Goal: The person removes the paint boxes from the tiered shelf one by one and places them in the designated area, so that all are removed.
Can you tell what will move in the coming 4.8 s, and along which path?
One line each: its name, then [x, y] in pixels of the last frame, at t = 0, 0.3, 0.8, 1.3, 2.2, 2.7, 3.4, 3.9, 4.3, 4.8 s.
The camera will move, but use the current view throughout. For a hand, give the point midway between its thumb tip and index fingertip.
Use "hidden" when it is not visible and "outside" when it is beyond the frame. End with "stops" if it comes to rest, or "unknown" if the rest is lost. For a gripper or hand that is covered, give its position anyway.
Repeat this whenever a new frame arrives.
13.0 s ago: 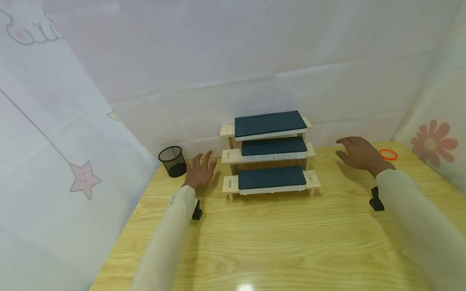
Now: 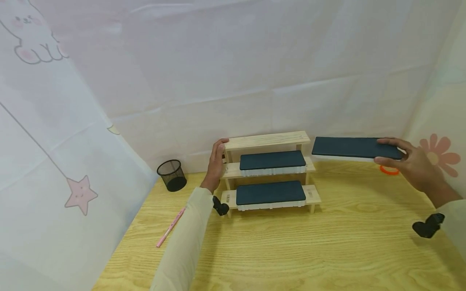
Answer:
dark teal paint box with white base: [357, 149] [354, 154] [349, 160] [347, 165] [345, 170] [345, 172] stops
left hand: [218, 143] [219, 143] [219, 143] [219, 143] [219, 143] [219, 143] [214, 145] [219, 166] [222, 168] [223, 168]
right hand: [371, 151] [366, 157] [362, 162] [359, 166] [357, 172] [354, 177] [353, 179] [352, 178] [351, 172] [321, 151]

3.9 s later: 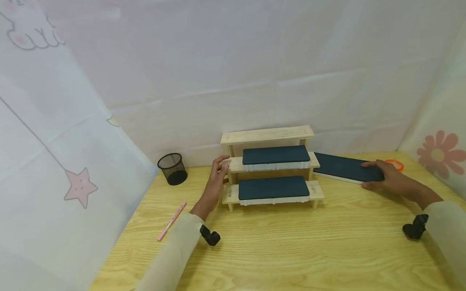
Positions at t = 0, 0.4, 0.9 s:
right hand: [356, 175] [355, 169] [326, 147]

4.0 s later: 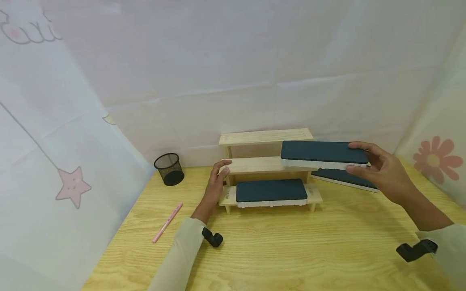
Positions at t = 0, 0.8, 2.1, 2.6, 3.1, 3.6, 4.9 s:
dark teal paint box with white base: [324, 154] [359, 159] [356, 180] [353, 182] [351, 187] [350, 190] [350, 191]
left hand: [222, 166] [222, 166] [223, 166] [223, 166] [222, 166] [222, 167] [223, 190]
right hand: [345, 159] [378, 166] [374, 182] [367, 185] [363, 189] [360, 195] [357, 195]

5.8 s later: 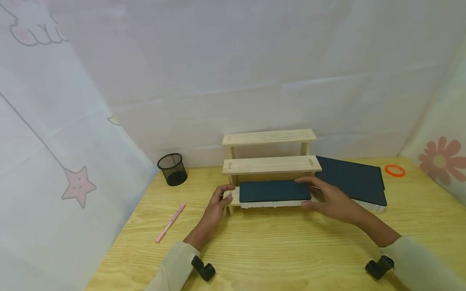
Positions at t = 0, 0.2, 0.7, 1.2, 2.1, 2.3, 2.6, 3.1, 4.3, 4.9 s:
dark teal paint box with white base: [275, 192] [275, 192] [276, 190] [291, 184] [336, 178] [341, 179] [351, 181] [365, 188] [373, 207] [363, 210]
right hand: [295, 193] [292, 194] [295, 190] [312, 185] [357, 182] [365, 183] [376, 186] [392, 192] [397, 207] [385, 213]

